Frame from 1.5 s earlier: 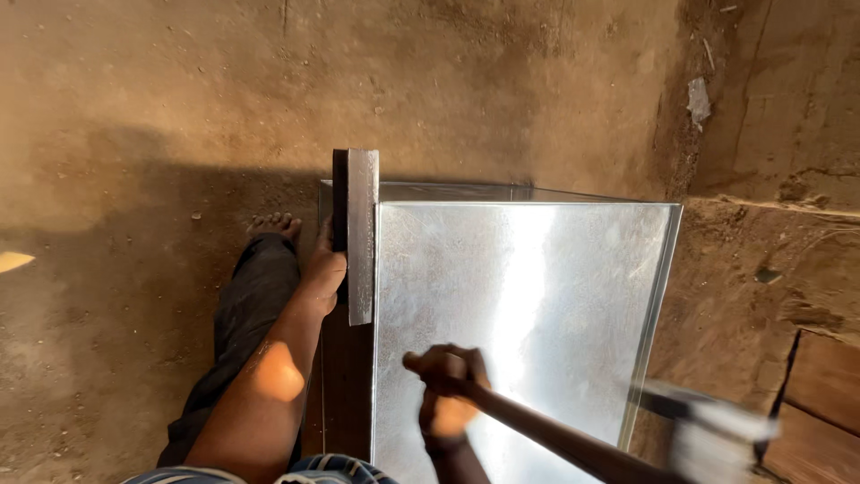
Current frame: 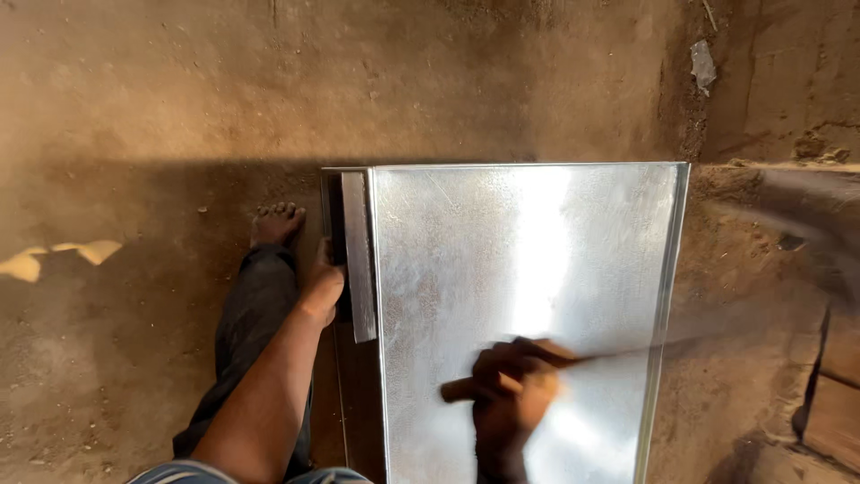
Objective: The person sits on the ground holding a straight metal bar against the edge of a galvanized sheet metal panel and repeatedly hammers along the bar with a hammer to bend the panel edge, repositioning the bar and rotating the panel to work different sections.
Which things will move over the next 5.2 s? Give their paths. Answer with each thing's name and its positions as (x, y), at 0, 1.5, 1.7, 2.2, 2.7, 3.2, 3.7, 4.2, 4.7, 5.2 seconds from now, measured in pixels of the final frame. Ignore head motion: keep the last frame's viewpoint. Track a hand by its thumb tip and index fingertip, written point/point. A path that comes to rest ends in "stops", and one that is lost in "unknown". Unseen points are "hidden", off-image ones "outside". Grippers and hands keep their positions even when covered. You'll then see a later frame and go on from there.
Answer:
steel channel bar: (355, 255) (359, 322) (360, 341) (359, 364) (359, 380) (357, 395) (351, 402) (335, 414) (364, 384) (371, 400)
wooden-handled hammer: (632, 350) (401, 410) (622, 469) outside outside outside outside (433, 450) (410, 403) (418, 432)
left hand: (360, 259)/(348, 235) (367, 326)/(355, 299) (372, 341)/(355, 308) (372, 366)/(362, 328) (372, 380)/(368, 345) (369, 390)/(365, 363) (365, 404)/(363, 378) (353, 395)/(340, 396) (367, 370)/(334, 380) (376, 386)/(351, 388)
right hand: (459, 362)/(457, 378) (422, 453)/(421, 450) (483, 473)/(465, 473) outside outside outside outside (431, 472)/(439, 463) (411, 427)/(419, 419) (419, 473)/(426, 476)

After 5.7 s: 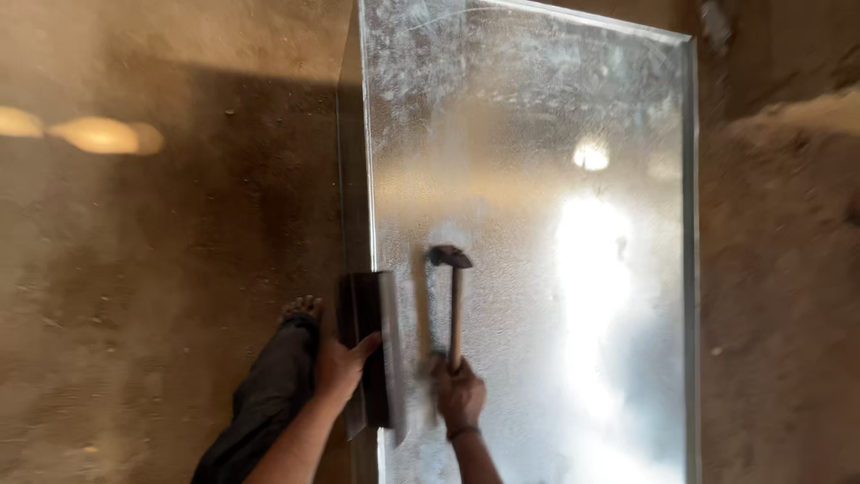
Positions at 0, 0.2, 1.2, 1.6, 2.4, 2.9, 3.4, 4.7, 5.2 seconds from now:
steel channel bar: (372, 354) (366, 353) (369, 309) (368, 325) (367, 350) (368, 370) (369, 388) (368, 445) (364, 455)
wooden-handled hammer: (457, 316) (420, 367) (428, 361) outside outside outside (414, 468) outside outside
left hand: (376, 331)/(356, 340) (371, 335)/(374, 323) (374, 302)/(361, 276) (373, 318)/(363, 288) (376, 349)/(368, 321) (377, 363)/(370, 336) (375, 388)/(361, 351) (379, 444)/(370, 403) (375, 459)/(367, 414)
right hand: (441, 368)/(444, 378) (395, 409)/(407, 428) (404, 386)/(405, 406) (459, 445)/(440, 437) (479, 483)/outside outside outside outside outside

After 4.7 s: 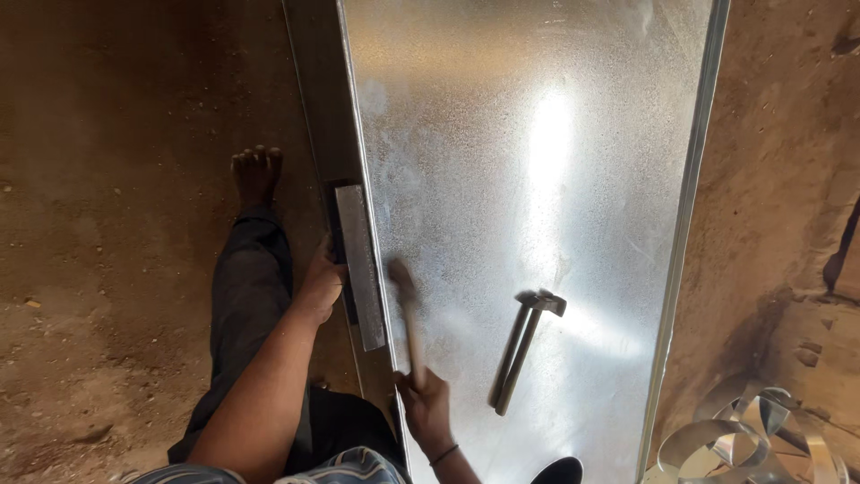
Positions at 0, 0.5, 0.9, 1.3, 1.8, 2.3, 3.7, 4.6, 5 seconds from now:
steel channel bar: (356, 266) (352, 278) (354, 290) (359, 313) (353, 315) (362, 323) (400, 346) (374, 352) (377, 351)
wooden-handled hammer: (414, 339) (408, 355) (425, 366) (416, 395) (409, 421) (429, 363) (450, 334) (411, 386) (445, 443)
left hand: (368, 261)/(352, 226) (365, 279)/(350, 239) (369, 293)/(361, 262) (370, 303)/(359, 275) (362, 300)/(356, 279) (362, 306)/(342, 292) (387, 336)/(367, 325) (383, 340)/(375, 307) (386, 347)/(364, 311)
right hand: (404, 368)/(408, 386) (410, 387)/(417, 405) (418, 396)/(420, 414) (423, 413)/(424, 426) (399, 446)/(404, 453) (432, 393)/(443, 392) (446, 375)/(456, 378) (417, 419)/(424, 428) (436, 438)/(436, 446)

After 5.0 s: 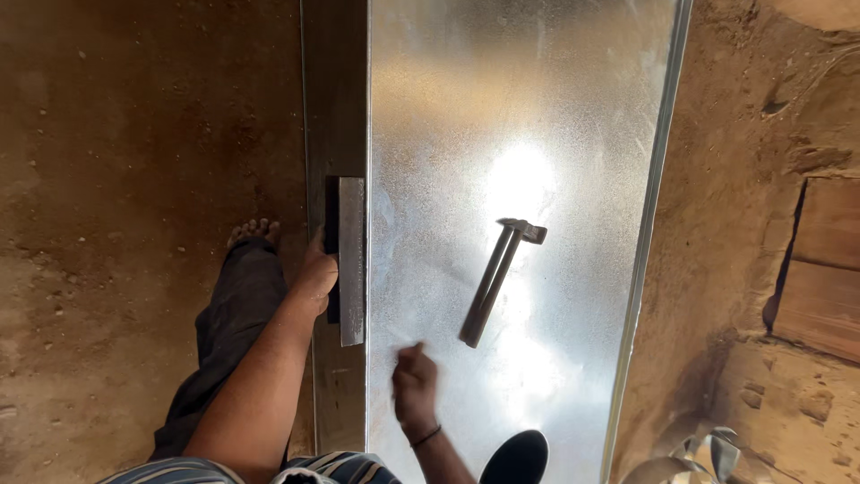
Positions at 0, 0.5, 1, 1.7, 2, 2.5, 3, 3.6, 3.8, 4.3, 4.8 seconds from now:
steel channel bar: (347, 259) (340, 272) (342, 292) (345, 320) (343, 336) (344, 352) (343, 370) (339, 388) (342, 398) (342, 411) (341, 424)
wooden-handled hammer: (414, 343) (391, 339) (426, 343) outside outside outside outside (413, 447) outside outside outside
left hand: (358, 249)/(338, 218) (355, 263)/(341, 232) (346, 282)/(332, 247) (354, 315)/(345, 280) (355, 325)/(328, 284) (358, 336)/(347, 297) (356, 361)/(346, 321) (349, 376)/(338, 336) (357, 382)/(351, 350) (358, 402)/(352, 360) (358, 408)/(351, 374)
right hand: (405, 333)/(404, 350) (393, 375)/(401, 394) (407, 385)/(407, 400) (424, 447)/(415, 448) (461, 455)/(456, 466) outside outside outside outside outside outside

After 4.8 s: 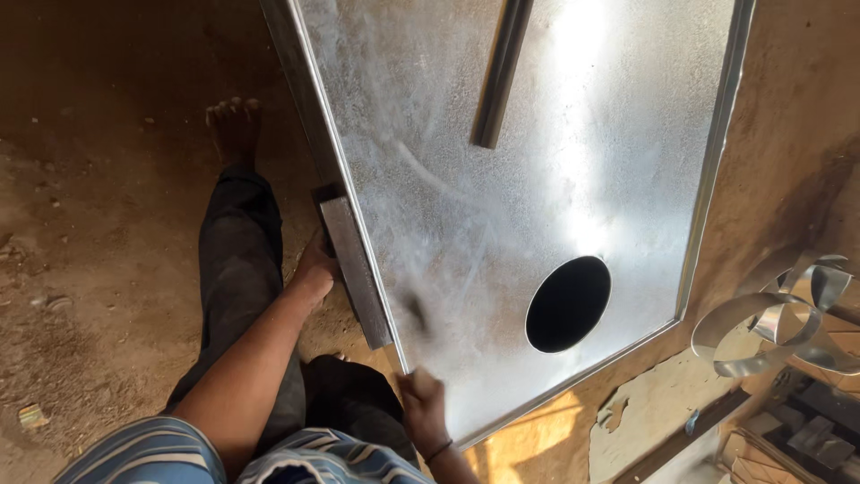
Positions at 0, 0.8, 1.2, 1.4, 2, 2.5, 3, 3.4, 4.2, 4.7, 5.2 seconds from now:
steel channel bar: (353, 269) (360, 252) (357, 246) (353, 246) (372, 234) (381, 328) (373, 299) (374, 304) (377, 321) (382, 338) (386, 351)
wooden-handled hammer: (419, 352) (427, 283) (422, 279) (420, 282) (443, 263) (434, 359) (428, 340) (553, 471) outside outside (481, 450)
left hand: (367, 250)/(355, 218) (356, 229)/(332, 233) (352, 222)/(329, 237) (350, 225)/(325, 240) (367, 239)/(334, 238) (383, 307)/(384, 292) (377, 283)/(366, 251) (382, 295)/(367, 258) (383, 315)/(365, 276) (390, 334)/(375, 295) (394, 347)/(382, 310)
right hand: (404, 381)/(412, 391) (429, 322)/(441, 329) (428, 321)/(440, 327) (428, 325)/(440, 329) (438, 308)/(449, 313) (423, 390)/(430, 401) (439, 366)/(451, 363) (464, 406)/(459, 401) (500, 451)/(496, 452) (487, 463)/(490, 458) (465, 456)/(461, 451)

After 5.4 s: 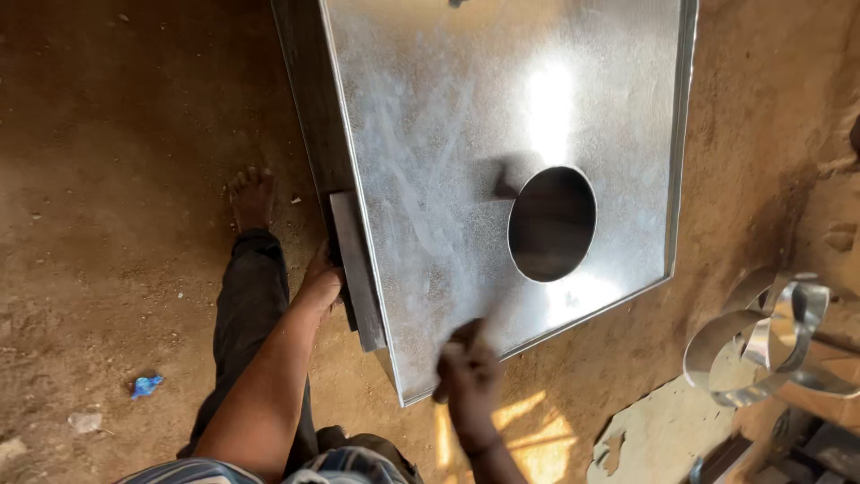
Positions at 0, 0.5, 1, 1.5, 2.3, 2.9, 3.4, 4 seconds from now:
steel channel bar: (355, 270) (360, 297) (361, 313) (361, 316) (364, 333) (367, 351) (360, 359) (368, 362)
wooden-handled hammer: (490, 302) (617, 395) outside outside outside (421, 442) (410, 449) (424, 461)
left hand: (360, 255)/(345, 218) (368, 281)/(350, 237) (374, 298)/(359, 254) (374, 301)/(361, 257) (375, 320)/(365, 285) (378, 339)/(371, 307) (376, 344)/(371, 318) (373, 329)/(376, 315)
right hand: (441, 353)/(443, 374) (450, 387)/(452, 379) (490, 420)/(486, 429) (482, 431)/(468, 425) (468, 453)/(457, 457) (418, 449)/(428, 460) (420, 465)/(426, 472) outside

